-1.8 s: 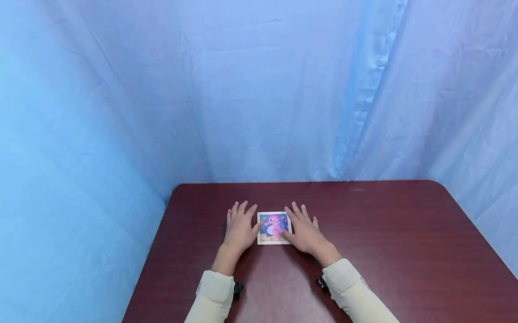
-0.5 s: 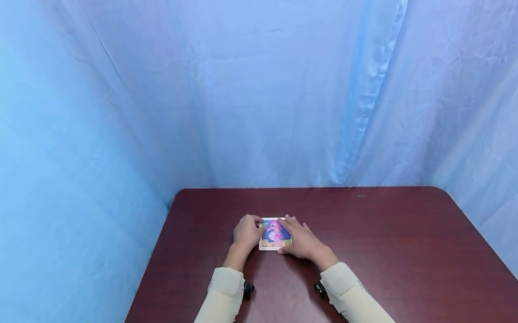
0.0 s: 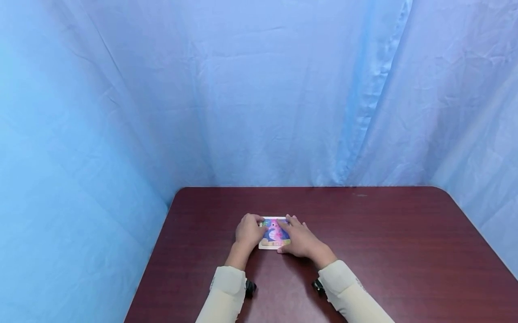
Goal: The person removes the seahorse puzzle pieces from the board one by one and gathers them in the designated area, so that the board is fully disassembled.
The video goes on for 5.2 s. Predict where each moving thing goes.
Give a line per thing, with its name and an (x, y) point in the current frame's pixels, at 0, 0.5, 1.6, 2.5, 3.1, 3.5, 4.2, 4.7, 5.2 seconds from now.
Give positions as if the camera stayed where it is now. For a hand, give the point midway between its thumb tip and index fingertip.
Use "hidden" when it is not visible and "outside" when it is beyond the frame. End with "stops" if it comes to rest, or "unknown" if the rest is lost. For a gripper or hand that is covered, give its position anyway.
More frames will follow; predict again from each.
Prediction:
blue-green corner puzzle piece: (266, 223) (266, 223) (261, 221) (232, 223) (225, 224) (222, 224) stops
left hand: (270, 223) (269, 222) (262, 216) (234, 218) (225, 221) (223, 221) (236, 217) (258, 221) (268, 222)

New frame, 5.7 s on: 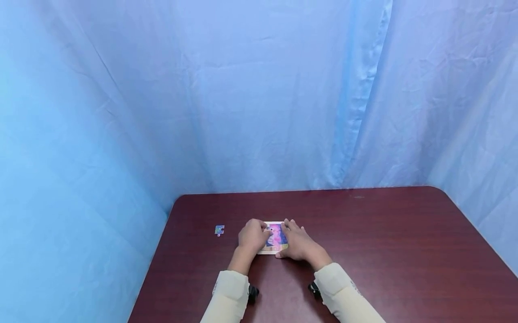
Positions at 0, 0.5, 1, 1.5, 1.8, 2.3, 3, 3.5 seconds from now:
pink seahorse head puzzle piece: (274, 229) (274, 229) (273, 226) (268, 226) (261, 225) (250, 226) (238, 227) (232, 228)
left hand: (273, 228) (273, 228) (273, 226) (267, 225) (261, 225) (250, 224) (237, 226) (231, 225)

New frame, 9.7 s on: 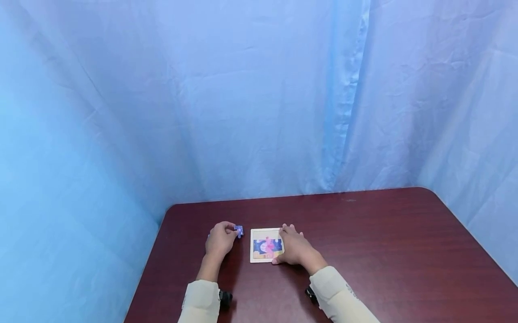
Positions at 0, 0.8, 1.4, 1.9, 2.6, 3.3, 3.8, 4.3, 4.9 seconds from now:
blue and white edge puzzle piece: (258, 246) (258, 246) (258, 246) (258, 246) (258, 246) (260, 246) (260, 245) (256, 242) (242, 240)
left hand: (241, 227) (236, 230) (240, 228) (258, 233) (261, 240) (261, 241) (261, 243) (258, 240) (245, 236)

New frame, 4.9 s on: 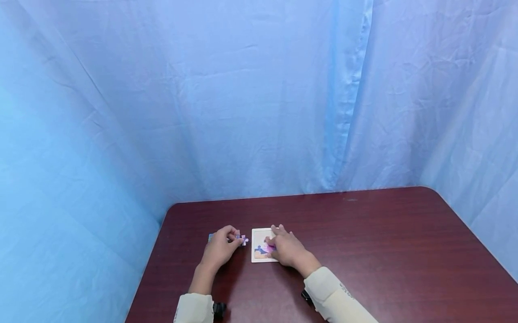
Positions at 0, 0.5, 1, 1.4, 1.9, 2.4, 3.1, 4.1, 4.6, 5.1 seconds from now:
blue and white edge puzzle piece: (243, 240) (227, 246) (217, 247) (214, 248) (211, 247) stops
left hand: (245, 236) (229, 239) (218, 243) (216, 242) (212, 242) (219, 239) (254, 241) (268, 241) stops
right hand: (271, 245) (271, 245) (271, 245) (271, 245) (271, 246) (272, 246) (273, 244) (277, 247) (279, 250) (280, 252)

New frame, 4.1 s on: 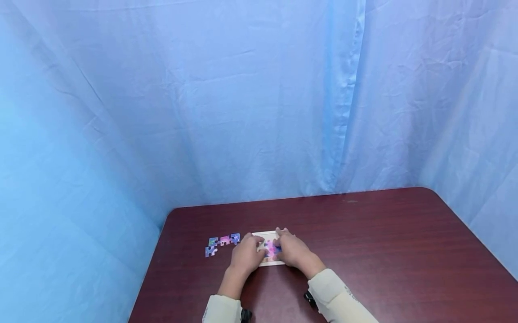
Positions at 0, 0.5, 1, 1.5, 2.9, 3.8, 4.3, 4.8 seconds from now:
pink seahorse body puzzle piece: (271, 248) (271, 247) (271, 246) (268, 243) (231, 249) (226, 253) stops
left hand: (268, 244) (271, 246) (270, 246) (269, 241) (235, 244) (228, 245) (254, 245) (272, 242)

